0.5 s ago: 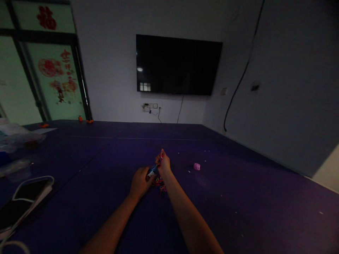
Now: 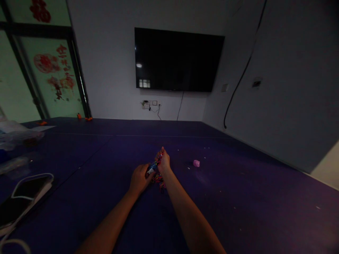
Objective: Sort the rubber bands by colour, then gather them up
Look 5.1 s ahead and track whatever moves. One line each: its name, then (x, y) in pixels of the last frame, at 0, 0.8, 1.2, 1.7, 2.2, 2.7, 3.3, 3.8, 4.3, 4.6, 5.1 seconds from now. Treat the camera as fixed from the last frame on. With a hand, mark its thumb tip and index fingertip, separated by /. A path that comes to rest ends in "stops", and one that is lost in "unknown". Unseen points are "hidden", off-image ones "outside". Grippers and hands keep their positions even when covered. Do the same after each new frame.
bunch of colourful rubber bands: (159, 164) (159, 160) (160, 165) (159, 177) (159, 179) (159, 178) (158, 178) stops
left hand: (154, 172)/(152, 165) (154, 172)/(152, 165) (156, 174)/(153, 167) (155, 175)/(155, 168) (156, 177)/(156, 171) (155, 176)/(155, 171) (156, 175)/(155, 169) stops
right hand: (162, 147)/(162, 154) (162, 149)/(161, 152) (161, 149)/(159, 154) (158, 161)/(158, 158) (160, 158)/(155, 162) (161, 159)/(153, 163) (157, 160)/(152, 160) (159, 159)/(155, 155) (161, 160)/(153, 160) (158, 161)/(157, 155) (158, 159)/(155, 158)

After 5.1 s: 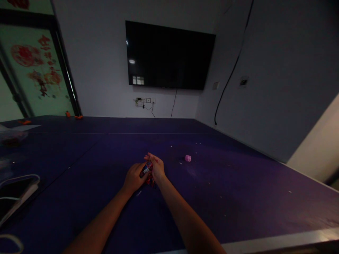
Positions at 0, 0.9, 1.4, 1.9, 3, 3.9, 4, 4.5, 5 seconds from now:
small clear plastic bottle: (145, 170) (144, 170) (145, 172) (143, 167) (141, 166) (134, 159) stops
bunch of colourful rubber bands: (150, 176) (150, 175) (151, 180) (149, 174) (147, 175) (157, 175) (158, 175) (160, 173) (148, 170)
left hand: (148, 171)/(148, 164) (148, 171)/(147, 163) (149, 173)/(149, 164) (147, 168)/(144, 160) (144, 168)/(145, 160) (137, 161)/(132, 155) stops
right hand: (151, 155)/(148, 154) (150, 159)/(156, 148) (147, 167)/(148, 152) (153, 158)/(152, 152) (148, 159)/(142, 154) (139, 176)/(137, 173) (133, 193)/(131, 186) (141, 180)/(135, 174) (144, 175)/(139, 172)

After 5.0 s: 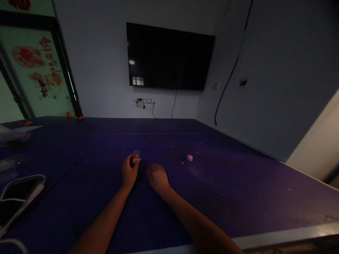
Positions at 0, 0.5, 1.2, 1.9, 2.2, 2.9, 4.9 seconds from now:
small clear plastic bottle: (135, 157) (135, 157) (140, 159) (146, 164) (151, 169) (153, 173) (153, 171)
bunch of colourful rubber bands: (150, 170) (153, 182) (149, 178) (154, 171) (162, 168) (163, 165) hidden
left hand: (138, 159)/(134, 156) (139, 160)/(134, 155) (142, 162)/(138, 156) (149, 167)/(146, 160) (153, 172)/(152, 164) (154, 176)/(155, 168) (154, 174)/(154, 166)
right hand: (147, 174)/(142, 171) (142, 172)/(143, 175) (142, 185)/(143, 172) (153, 162)/(152, 167) (166, 155)/(164, 161) (167, 154)/(167, 162) unknown

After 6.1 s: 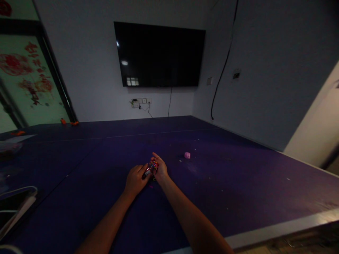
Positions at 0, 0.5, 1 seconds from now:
right hand: (154, 159)/(154, 154) (151, 163)/(153, 153) (150, 169)/(149, 158)

